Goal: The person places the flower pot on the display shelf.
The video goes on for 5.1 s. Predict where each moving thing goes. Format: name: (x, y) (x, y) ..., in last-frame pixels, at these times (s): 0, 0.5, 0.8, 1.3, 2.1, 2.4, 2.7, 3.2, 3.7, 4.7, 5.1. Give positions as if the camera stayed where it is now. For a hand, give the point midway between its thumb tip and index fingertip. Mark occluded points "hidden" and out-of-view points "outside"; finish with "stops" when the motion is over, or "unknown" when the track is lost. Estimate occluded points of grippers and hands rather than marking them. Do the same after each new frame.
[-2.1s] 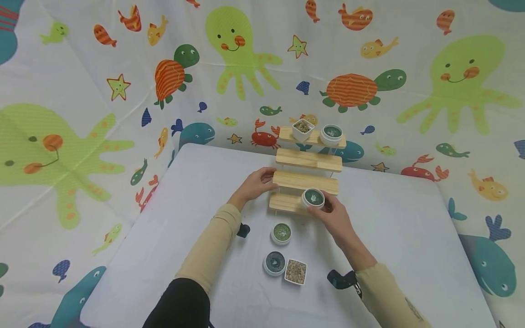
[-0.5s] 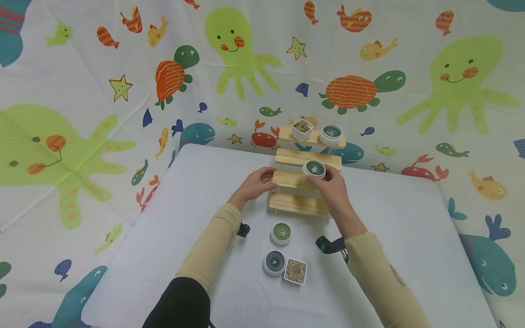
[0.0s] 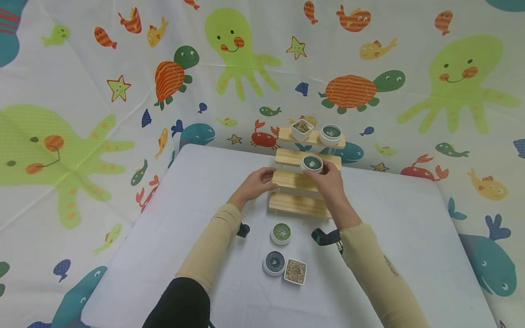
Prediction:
round white pot with dark green succulent: (312, 165) (307, 160) (302, 157) stops
right hand: (308, 166) (300, 160) (297, 158) (294, 157) (293, 158) (295, 158) (303, 163) (310, 177) (316, 194) (312, 228) (309, 238)

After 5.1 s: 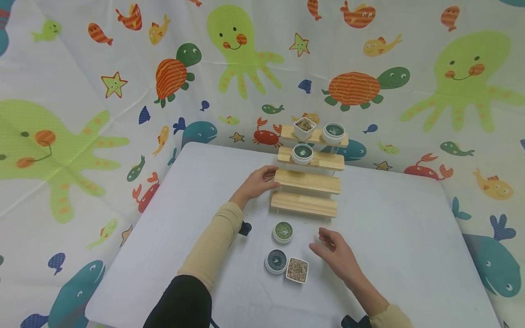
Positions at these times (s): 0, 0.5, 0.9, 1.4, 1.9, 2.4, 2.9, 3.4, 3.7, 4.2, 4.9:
square white pot with pebbles: (297, 270) (297, 270) (297, 270) (297, 269) (297, 270) (298, 266) (300, 256) (310, 232) (312, 223) (319, 207) (321, 190)
right hand: (311, 237) (307, 249) (300, 259) (294, 272) (293, 274) (295, 270) (298, 259) (309, 234) (311, 226) (317, 209) (321, 191)

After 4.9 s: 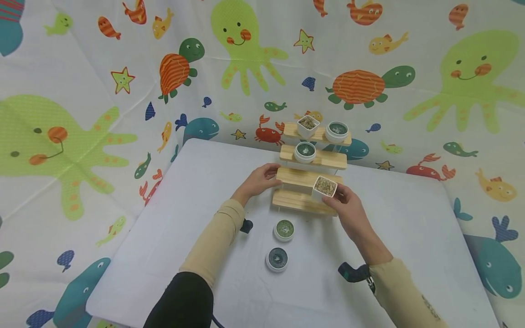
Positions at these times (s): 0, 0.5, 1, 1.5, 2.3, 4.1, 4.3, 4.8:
square white pot with pebbles: (324, 189) (329, 178) (333, 164) (335, 158) stops
right hand: (323, 189) (328, 179) (333, 165) (334, 158) (332, 157) (338, 173) (335, 178) (324, 193)

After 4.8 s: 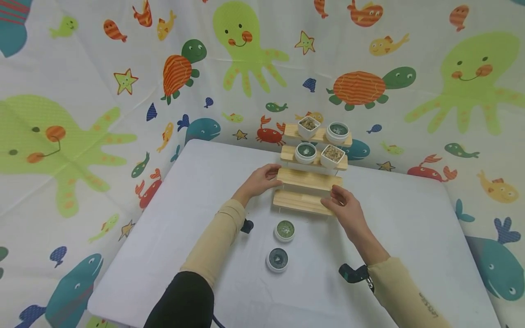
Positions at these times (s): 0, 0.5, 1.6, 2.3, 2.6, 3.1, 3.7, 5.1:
round white pot with light green succulent: (285, 231) (285, 231) (285, 231) (285, 231) (285, 230) (285, 230) (286, 231) (289, 219)
right hand: (325, 193) (313, 208) (297, 226) (288, 231) (285, 231) (283, 232) (283, 232) (285, 221)

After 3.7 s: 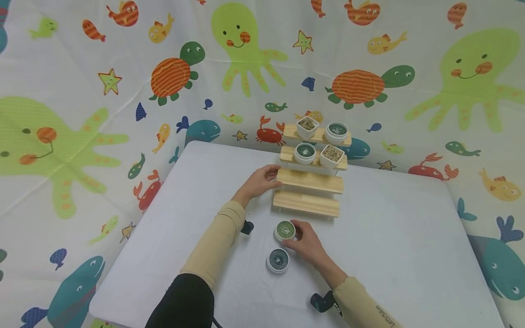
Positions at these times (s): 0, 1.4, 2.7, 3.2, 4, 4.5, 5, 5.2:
round white pot with light green succulent: (285, 231) (289, 220) (303, 193) (305, 186) (303, 177) stops
right hand: (283, 233) (285, 222) (300, 193) (302, 187) (299, 176) stops

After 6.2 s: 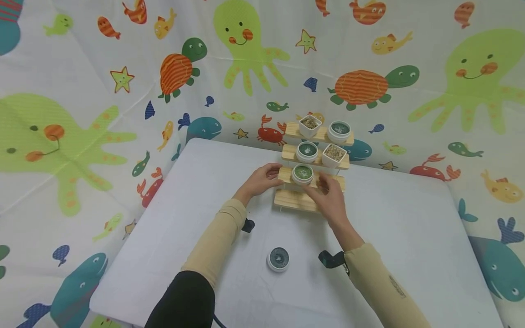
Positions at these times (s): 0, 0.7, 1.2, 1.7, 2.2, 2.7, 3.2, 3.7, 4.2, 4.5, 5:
round white pot with blue-green succulent: (278, 260) (278, 260) (278, 260) (278, 260) (278, 260) (278, 259) (278, 259) (280, 255) (288, 240) (293, 231) (305, 212)
right hand: (309, 181) (301, 211) (294, 231) (288, 241) (283, 253) (277, 259) (275, 260) (277, 256) (284, 241) (289, 231) (302, 212)

